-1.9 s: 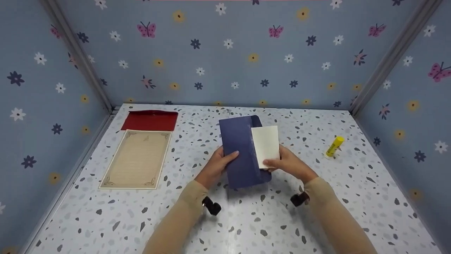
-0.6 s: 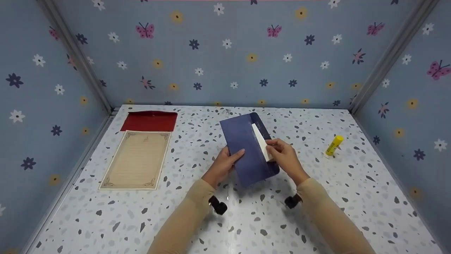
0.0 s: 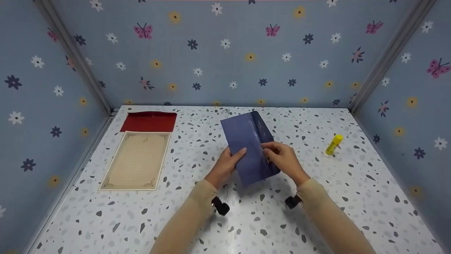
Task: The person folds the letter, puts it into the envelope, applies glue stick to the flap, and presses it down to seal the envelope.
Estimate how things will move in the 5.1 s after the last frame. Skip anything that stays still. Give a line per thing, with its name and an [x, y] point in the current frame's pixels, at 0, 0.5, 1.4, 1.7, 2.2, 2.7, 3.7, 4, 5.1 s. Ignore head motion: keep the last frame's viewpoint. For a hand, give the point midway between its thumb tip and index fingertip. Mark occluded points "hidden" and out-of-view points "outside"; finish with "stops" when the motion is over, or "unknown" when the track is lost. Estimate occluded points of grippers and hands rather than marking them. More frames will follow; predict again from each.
dark blue envelope: [248, 149] [248, 147] [240, 145] [240, 146] [250, 159] [252, 170] stops
left hand: [240, 142] [236, 138] [227, 134] [224, 134] [216, 142] [220, 163] [223, 166] [227, 170] [228, 174]
right hand: [257, 145] [256, 147] [261, 144] [261, 151] [273, 147] [274, 153] [270, 155] [273, 150] [331, 130]

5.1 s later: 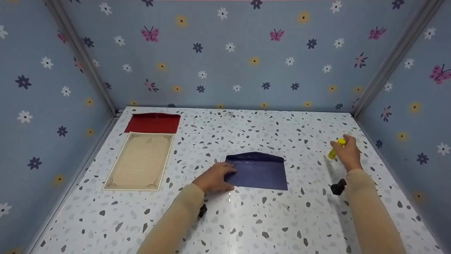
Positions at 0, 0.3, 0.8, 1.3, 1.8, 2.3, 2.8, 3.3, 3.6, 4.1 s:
yellow glue stick: [335, 150] [336, 150] [325, 153] [316, 154] [301, 159] [268, 167] [261, 172] [260, 175] [251, 170] [252, 169]
yellow glue stick cap: [342, 142] [341, 143] [331, 143] [314, 141] [296, 147] [276, 159] [272, 167] [272, 170] [290, 159] [288, 157]
left hand: [230, 176] [230, 176] [231, 176] [231, 177] [241, 172] [262, 169] [261, 172] [258, 175] [251, 173] [253, 169]
right hand: [334, 134] [333, 138] [322, 137] [303, 138] [289, 145] [269, 159] [261, 165] [265, 166] [279, 157] [280, 154]

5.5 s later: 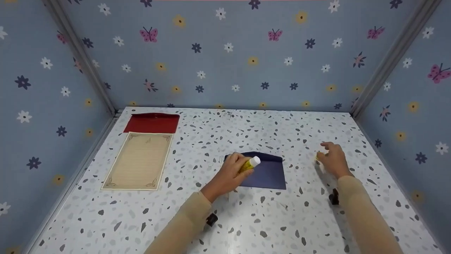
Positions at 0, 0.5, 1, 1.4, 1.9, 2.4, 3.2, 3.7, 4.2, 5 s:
yellow glue stick: [249, 165] [252, 158] [259, 157] [260, 157] [261, 158] [261, 154] [264, 152] [275, 147] [265, 154] [257, 156]
left hand: [248, 161] [252, 154] [255, 154] [253, 153] [252, 152] [252, 151] [253, 150] [241, 177] [239, 184] [237, 182]
right hand: [313, 144] [270, 149] [257, 154] [259, 153] [262, 157] [266, 150] [259, 147] [269, 139] [257, 149] [251, 153]

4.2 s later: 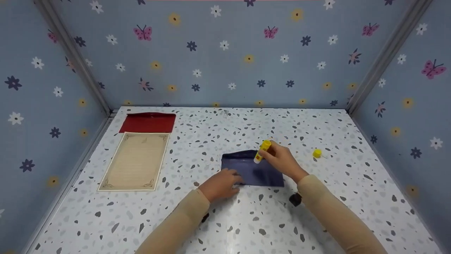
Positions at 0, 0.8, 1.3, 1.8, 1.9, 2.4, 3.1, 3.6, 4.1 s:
yellow glue stick: [262, 152] [255, 154] [242, 155] [243, 154] [245, 154] [260, 155] [247, 154] [260, 154] [243, 154]
right hand: [255, 147] [249, 151] [236, 152] [237, 152] [238, 152] [253, 152] [239, 151] [253, 152] [238, 153]

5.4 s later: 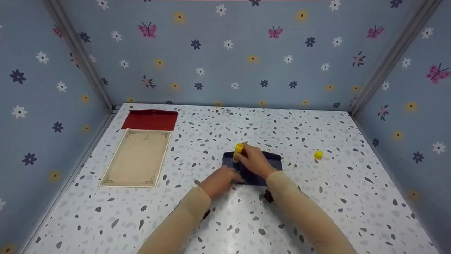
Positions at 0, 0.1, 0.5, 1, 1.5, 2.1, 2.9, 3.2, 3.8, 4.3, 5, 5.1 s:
yellow glue stick: [237, 153] [234, 154] [251, 150] [268, 143] [269, 147] [269, 150] [296, 154] [301, 153] stops
left hand: [235, 179] [235, 179] [235, 179] [235, 179] [234, 179] [234, 177] [234, 177] [234, 178] [233, 177] [237, 161] stops
right hand: [231, 151] [230, 151] [245, 146] [262, 138] [261, 141] [262, 146] [290, 147] [294, 148] [300, 147] [282, 147] [252, 149] [251, 152]

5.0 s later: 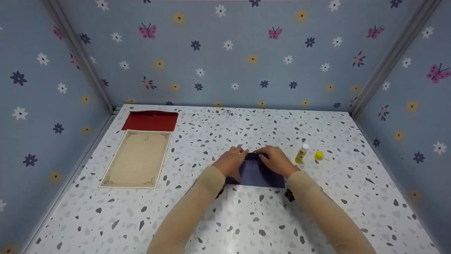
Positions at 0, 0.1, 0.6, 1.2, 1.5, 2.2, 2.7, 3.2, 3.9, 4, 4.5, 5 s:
left hand: [240, 161] [241, 163] [239, 168] [240, 173] [241, 172] [240, 168] [241, 169] [242, 167] [233, 167] [235, 168] [242, 170] [238, 168]
right hand: [252, 150] [251, 152] [252, 161] [251, 166] [249, 165] [253, 166] [250, 169] [251, 162] [254, 165] [251, 167] [247, 169] [250, 165]

